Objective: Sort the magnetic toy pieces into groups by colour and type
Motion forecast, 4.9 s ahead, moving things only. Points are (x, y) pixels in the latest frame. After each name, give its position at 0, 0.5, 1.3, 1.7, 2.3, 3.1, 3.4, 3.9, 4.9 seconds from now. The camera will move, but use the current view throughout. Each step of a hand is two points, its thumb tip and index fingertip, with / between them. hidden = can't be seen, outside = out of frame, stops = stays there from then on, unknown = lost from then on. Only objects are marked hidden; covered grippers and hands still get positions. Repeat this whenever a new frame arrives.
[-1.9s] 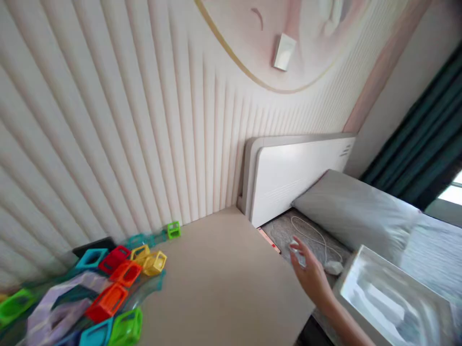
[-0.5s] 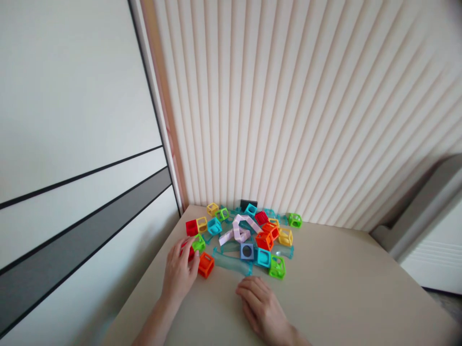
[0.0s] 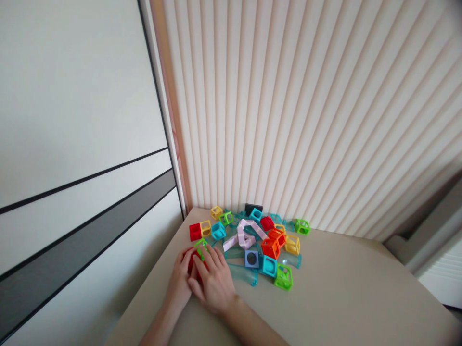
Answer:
red magnetic cube: (191, 262) (194, 265) (190, 261) (184, 267) (183, 263) (280, 271) (287, 268) (279, 272) (278, 272)
left hand: (194, 260)/(196, 249) (193, 257)/(198, 250) (192, 261)/(197, 254) (188, 268)/(192, 260) (172, 257)/(180, 250) (216, 232)/(217, 223) (202, 230)/(203, 222) (199, 232)/(204, 228) (194, 236)/(206, 227)
right hand: (189, 282)/(192, 257) (195, 275)/(195, 254) (197, 271)/(195, 253) (197, 269)/(197, 252) (196, 271)/(196, 253) (277, 273)/(277, 260) (285, 274)/(286, 263) (278, 280)/(277, 269) (276, 280)/(275, 268)

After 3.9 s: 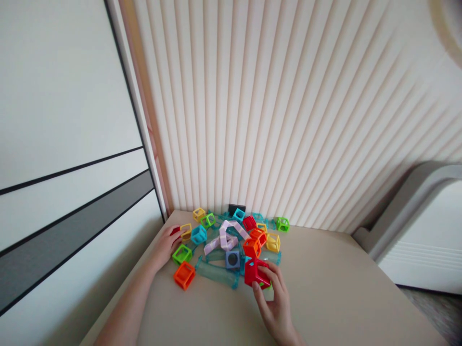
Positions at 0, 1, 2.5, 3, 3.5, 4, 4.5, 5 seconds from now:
red magnetic cube: (256, 273) (255, 273) (256, 272) (257, 278) (258, 275) (253, 278) (256, 282) (257, 285)
red magnetic cube: (175, 233) (173, 233) (238, 269) (237, 265) (240, 276) (236, 283) (240, 296) (240, 296)
left hand: (180, 236)/(186, 231) (174, 241)/(188, 230) (234, 276)/(235, 260) (238, 276)/(231, 253) (241, 288)/(237, 262) (248, 293)/(241, 268) (248, 299)/(247, 279) (248, 298)/(248, 280)
right hand: (257, 280)/(256, 269) (255, 280)/(254, 268) (258, 282)/(262, 279) (255, 287)/(251, 268) (256, 287)/(253, 267) (250, 286)/(246, 269) (250, 286)/(246, 282) (249, 282)/(249, 278)

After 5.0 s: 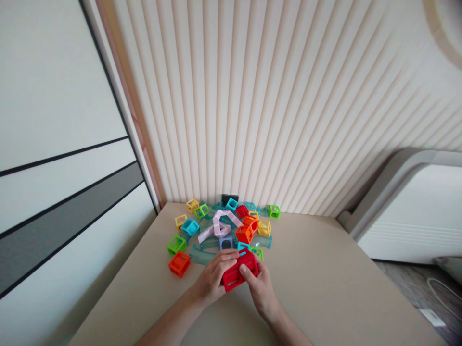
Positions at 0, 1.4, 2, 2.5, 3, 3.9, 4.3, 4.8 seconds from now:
red magnetic cube: (248, 266) (243, 258) (243, 258) (243, 258) (243, 259) (243, 259) (242, 259) (239, 254)
red magnetic cube: (232, 277) (229, 267) (230, 267) (230, 267) (229, 268) (229, 267) (229, 266) (226, 264)
red magnetic cube: (243, 211) (243, 210) (245, 208) (246, 203) (246, 201) (245, 204) (253, 208) (259, 206)
light blue magnetic cube: (232, 205) (232, 205) (232, 205) (236, 203) (238, 204) (240, 210) (246, 209) (246, 209)
left hand: (239, 278)/(239, 262) (238, 271)/(233, 253) (239, 270)/(233, 253) (238, 271)/(233, 253) (238, 271)/(233, 254) (239, 270)/(234, 253) (239, 271)/(234, 253) (234, 265)/(229, 250)
right hand: (240, 265)/(241, 261) (243, 215)/(248, 209) (248, 211)/(248, 206) (252, 212)/(243, 197) (252, 211)/(244, 191) (248, 209)/(236, 201) (251, 213)/(245, 212) (263, 208)/(260, 195)

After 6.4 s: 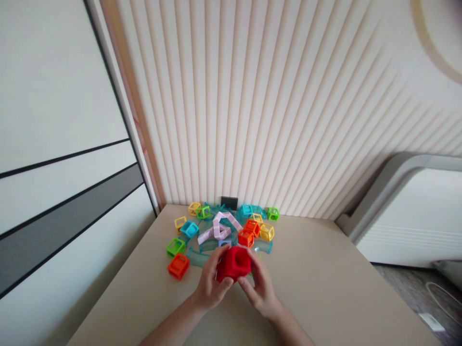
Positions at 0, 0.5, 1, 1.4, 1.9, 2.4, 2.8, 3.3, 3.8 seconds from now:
red magnetic cube: (232, 264) (231, 272) (236, 276) (241, 281) (238, 286) (235, 291) (231, 283) (237, 281) (247, 299)
red magnetic cube: (224, 269) hidden hidden hidden hidden (235, 315) (229, 303) (229, 305) (242, 322)
red magnetic cube: (240, 261) (238, 275) (239, 284) (246, 317) (239, 340) (235, 260) (231, 258) (245, 258) (253, 271)
left hand: (230, 278)/(228, 247) (233, 297)/(231, 258) (231, 306)/(232, 261) (231, 326)/(234, 280) outside/(232, 291) (231, 289)/(230, 262) (230, 272)/(226, 258) (233, 279)/(231, 258) (240, 282)/(239, 258)
right hand: (242, 278)/(248, 251) (240, 291)/(247, 263) (245, 292)/(251, 267) (235, 299)/(243, 263) (239, 315)/(241, 277) (240, 297)/(236, 270) (238, 284)/(240, 259) (244, 278)/(241, 260) (254, 291)/(252, 267)

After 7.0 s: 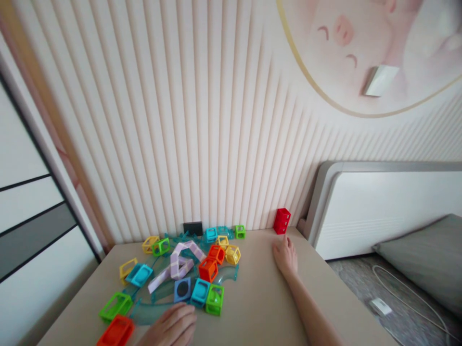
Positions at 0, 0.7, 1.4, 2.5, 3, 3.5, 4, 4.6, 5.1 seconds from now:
orange magnetic cube: (209, 270) (209, 270) (209, 270) (209, 267) (215, 260) (210, 267) (167, 301) stops
orange magnetic cube: (217, 256) (217, 256) (217, 256) (219, 256) (227, 253) (224, 257) (190, 288) (189, 292) (194, 297)
left hand: (180, 331)/(194, 326) (127, 300)/(133, 295) (162, 333)/(176, 324) (208, 307)/(215, 287) (208, 309)/(215, 291) (199, 304)/(199, 278) (170, 307)/(185, 293) (172, 300)/(182, 286) (170, 297)/(180, 288)
right hand: (276, 240)/(286, 233) (271, 235)/(284, 227) (239, 262)/(236, 253) (220, 267)/(217, 260) (224, 265)/(226, 260) (217, 272)/(222, 270) (191, 309)/(196, 285) (189, 307)/(194, 279) (199, 302)/(197, 280)

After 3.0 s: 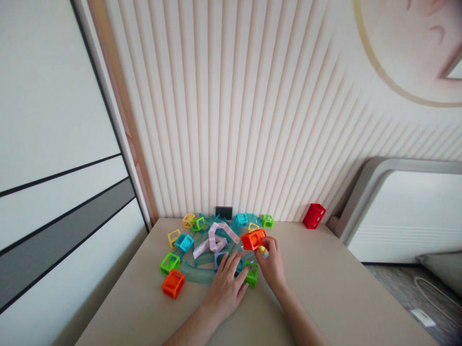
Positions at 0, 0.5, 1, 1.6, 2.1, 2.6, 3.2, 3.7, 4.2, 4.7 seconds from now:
orange magnetic cube: (250, 241) (248, 246) (217, 266) (216, 264) (215, 265) (222, 271) (224, 281) (213, 313) (210, 311) (207, 315)
orange magnetic cube: (260, 237) (260, 240) (234, 260) (233, 263) (238, 267) (240, 271) (243, 281) (234, 306) (231, 306) (226, 310)
left hand: (244, 282)/(250, 268) (240, 275)/(240, 253) (220, 270)/(228, 264) (221, 266)/(225, 258) (219, 263)/(223, 259) (234, 279)/(233, 263) (237, 298)/(239, 282) (226, 344)/(229, 310) (172, 301)/(177, 276) (178, 290)/(181, 275)
right hand: (258, 247)/(259, 243) (255, 252)/(259, 250) (237, 276)/(240, 258) (234, 274)/(238, 253) (242, 273)/(241, 254) (244, 268)/(241, 256) (241, 294)/(238, 276) (227, 324)/(227, 312) (220, 322)/(223, 301) (217, 330)/(215, 309)

